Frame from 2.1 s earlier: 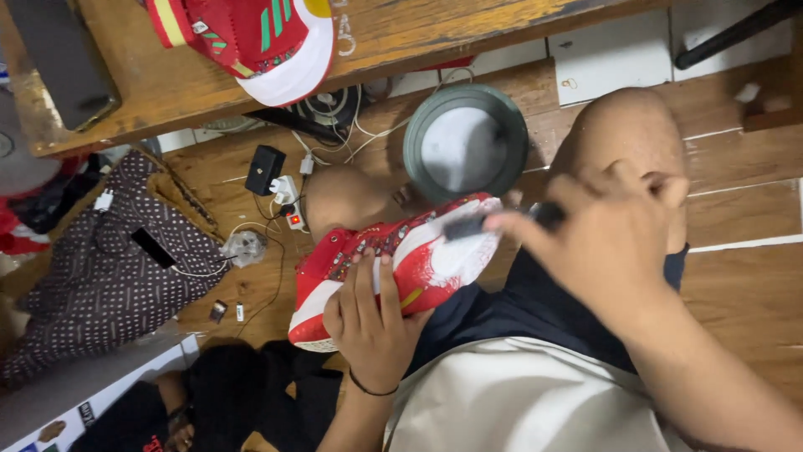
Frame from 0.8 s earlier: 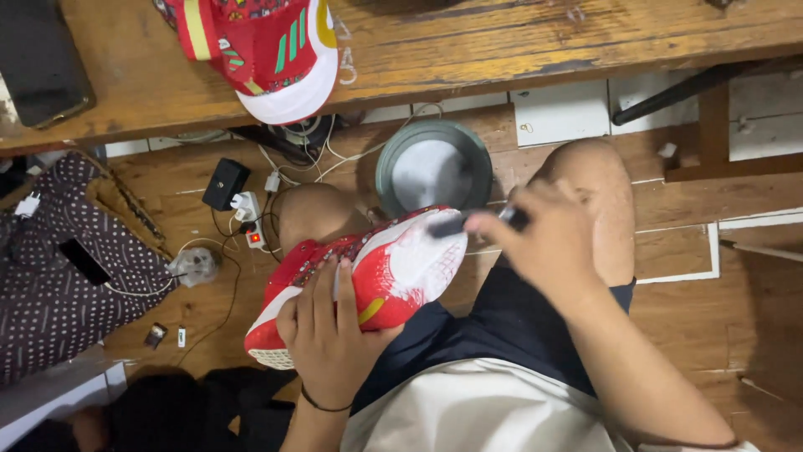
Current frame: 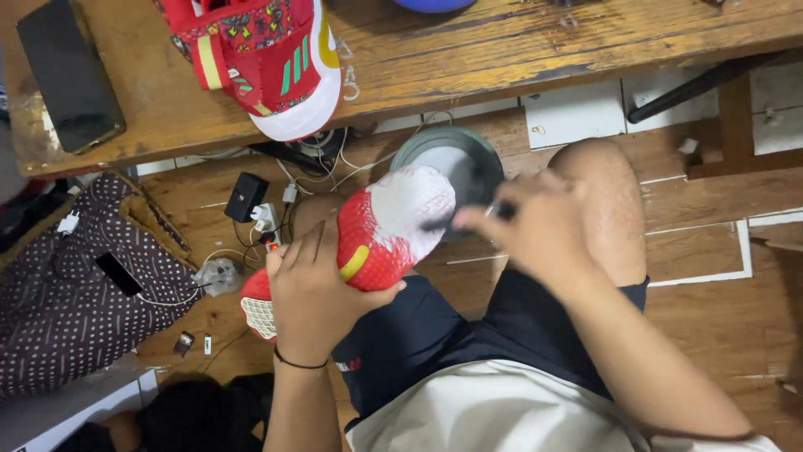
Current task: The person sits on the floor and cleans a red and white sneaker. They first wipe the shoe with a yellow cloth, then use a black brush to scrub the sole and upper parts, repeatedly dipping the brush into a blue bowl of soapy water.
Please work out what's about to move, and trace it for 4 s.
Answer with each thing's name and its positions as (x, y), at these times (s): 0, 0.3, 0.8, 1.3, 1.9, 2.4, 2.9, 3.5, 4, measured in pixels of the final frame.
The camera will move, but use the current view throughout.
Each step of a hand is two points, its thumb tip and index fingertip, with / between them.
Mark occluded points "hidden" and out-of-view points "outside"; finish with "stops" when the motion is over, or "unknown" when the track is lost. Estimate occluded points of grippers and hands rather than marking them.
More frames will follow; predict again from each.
red and white sneaker with soapy sole: (354, 249) (352, 252) (351, 253) (358, 257) (354, 262) (358, 268) (361, 272) (364, 283) (363, 278)
black scrubbing brush: (483, 215) (489, 210) (487, 219) (467, 239) (478, 232) (484, 243) (474, 229) (464, 206) (464, 243)
left hand: (406, 291)/(335, 218) (405, 286)/(334, 213) (406, 291)/(332, 217) (406, 300)/(344, 219) (406, 304)/(339, 228) (405, 316)/(343, 238) (407, 322)/(354, 238) (412, 321)/(360, 249) (416, 323)/(364, 246)
right hand: (454, 222)/(493, 214) (466, 218)/(497, 200) (462, 229)/(496, 208) (446, 251)/(486, 229) (454, 250)/(491, 214) (466, 262)/(498, 229) (454, 252)/(491, 218) (446, 209)/(478, 196) (444, 272)/(462, 231)

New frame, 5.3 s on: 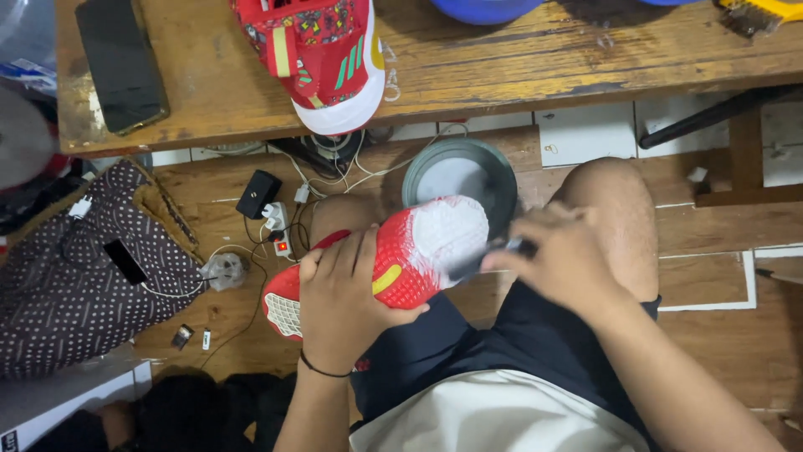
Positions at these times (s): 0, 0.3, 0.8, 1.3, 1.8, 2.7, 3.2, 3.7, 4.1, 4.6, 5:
red and white sneaker with soapy sole: (379, 266) (376, 260) (383, 260) (406, 244) (421, 225) (426, 224) (446, 226) (447, 226) (444, 227) (436, 230) (422, 234)
black scrubbing brush: (502, 252) (513, 244) (669, 168) outside outside outside outside outside outside outside (692, 75)
left hand: (429, 308)/(372, 233) (425, 306)/(365, 227) (428, 309)/(378, 223) (444, 296)/(399, 205) (430, 256)/(416, 190) (446, 272)/(423, 185) (469, 279)/(447, 184) (481, 283)/(450, 190) (482, 284)/(439, 186) (480, 281)/(432, 191) (474, 278)/(420, 194)
right hand: (482, 268)/(510, 248) (494, 249)/(521, 251) (691, 220)/(701, 171) outside outside outside outside outside outside outside (718, 97)/(747, 72)

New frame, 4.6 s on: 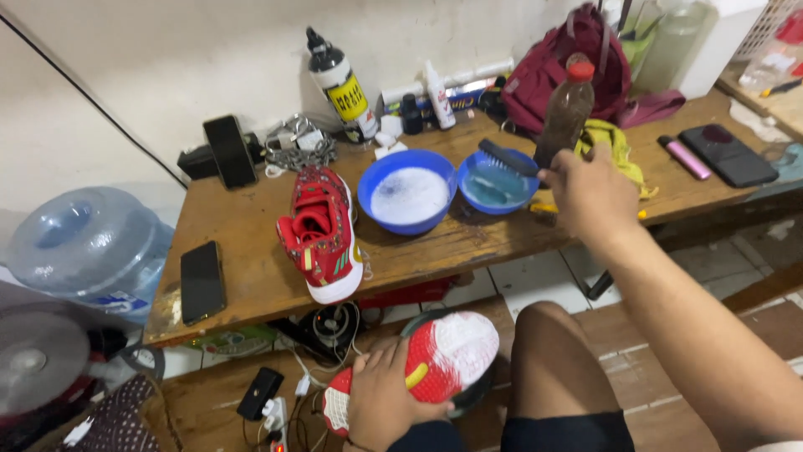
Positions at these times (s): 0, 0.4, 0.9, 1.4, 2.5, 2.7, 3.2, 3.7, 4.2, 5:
red and white sneaker with soapy sole: (413, 370) (401, 373) (399, 377) (404, 375) (396, 382) (396, 384) (394, 382) (390, 378) (404, 379) (401, 381)
black scrubbing brush: (527, 168) (513, 242) (464, 348) (469, 360) (481, 344) (493, 339) (487, 358) (485, 350) (481, 368) (484, 346)
left hand: (456, 410)/(406, 340) (449, 406)/(395, 341) (439, 400)/(397, 346) (442, 402)/(398, 351) (437, 405)/(387, 355) (438, 406)/(386, 356) (435, 409)/(381, 355) (434, 404)/(381, 357) (444, 405)/(394, 350) (446, 416)/(392, 353)
right hand: (542, 169)/(558, 172) (527, 250)/(536, 237) (482, 358)/(485, 355) (490, 368)/(497, 365) (501, 358)/(505, 350) (514, 351)/(520, 349) (511, 371)/(520, 374) (503, 358)/(506, 355) (503, 371)/(506, 364) (501, 351)/(518, 357)

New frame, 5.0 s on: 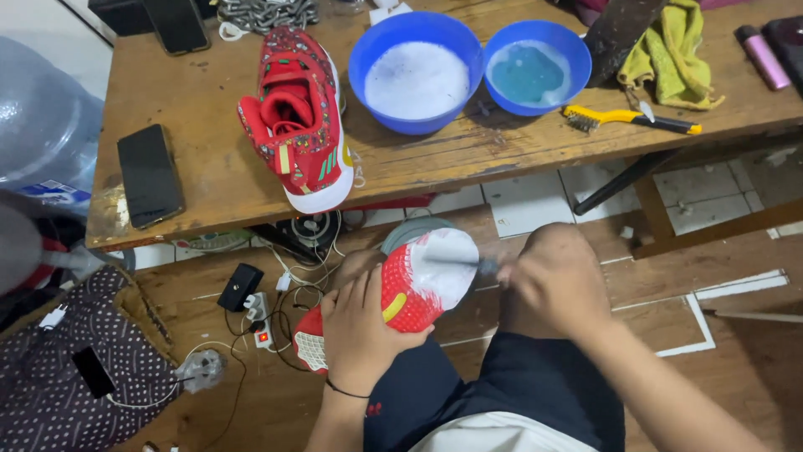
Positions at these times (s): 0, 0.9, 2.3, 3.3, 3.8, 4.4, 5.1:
black scrubbing brush: (482, 265) (468, 279) (498, 265) (473, 254) (454, 288) (484, 251) (492, 248)
right hand: (500, 272)/(517, 279) (498, 284)/(492, 279) (523, 265)/(522, 265) (498, 263)/(499, 261) (471, 288)/(475, 279) (511, 245)/(515, 245) (531, 250)/(529, 250)

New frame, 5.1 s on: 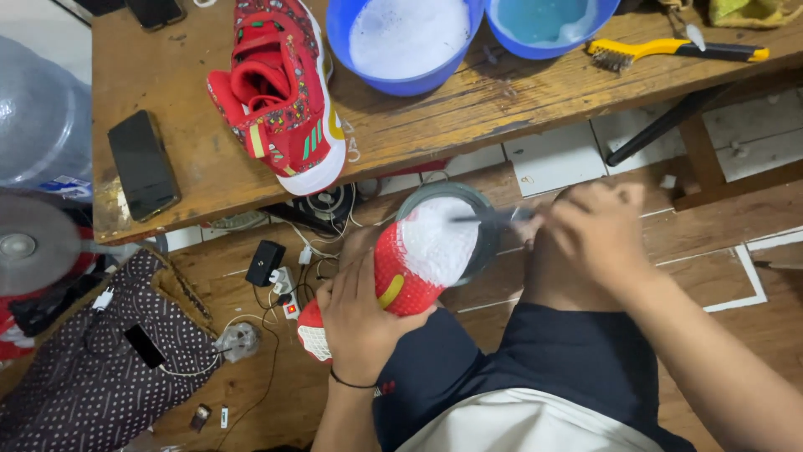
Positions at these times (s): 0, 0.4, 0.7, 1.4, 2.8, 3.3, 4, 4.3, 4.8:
black scrubbing brush: (506, 217) (488, 272) (501, 232) (481, 232) (467, 252) (447, 280) (464, 269) (476, 248) (486, 218)
left hand: (437, 311)/(375, 254) (438, 314)/(372, 257) (438, 306)/(371, 255) (450, 297)/(382, 259) (433, 296)/(361, 239) (410, 326)/(364, 257) (413, 310)/(369, 257) stops
right hand: (550, 216)/(548, 216) (510, 274)/(509, 267) (526, 243)/(528, 232) (504, 249)/(502, 236) (501, 266)/(491, 253) (485, 277)/(473, 274) (502, 268)/(499, 264) (502, 246)/(515, 252) (518, 218)/(518, 215)

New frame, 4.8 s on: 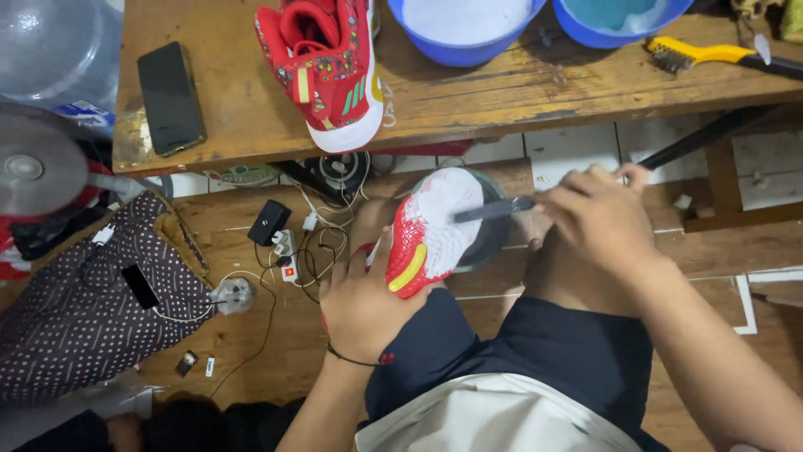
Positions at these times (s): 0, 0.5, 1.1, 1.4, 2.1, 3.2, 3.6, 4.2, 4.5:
red and white sneaker with soapy sole: (409, 249) (409, 242) (414, 248) (416, 248) (419, 251) (429, 250) (427, 242) stops
black scrubbing brush: (512, 206) (523, 196) (486, 235) (488, 210) (494, 190) (518, 194) (493, 229) (511, 215) (484, 236)
left hand: (427, 282)/(389, 226) (428, 283)/(389, 226) (430, 282)/(392, 233) (433, 280)/(376, 235) (436, 287)/(379, 237) (438, 285)/(388, 237) stops
right hand: (544, 210)/(545, 207) (548, 206)/(549, 200) (519, 244)/(535, 243) (513, 211)/(517, 214) (528, 196)/(530, 195) (550, 216)/(549, 213) (527, 252)/(513, 245) (546, 249)/(533, 228) (511, 259)/(502, 254)

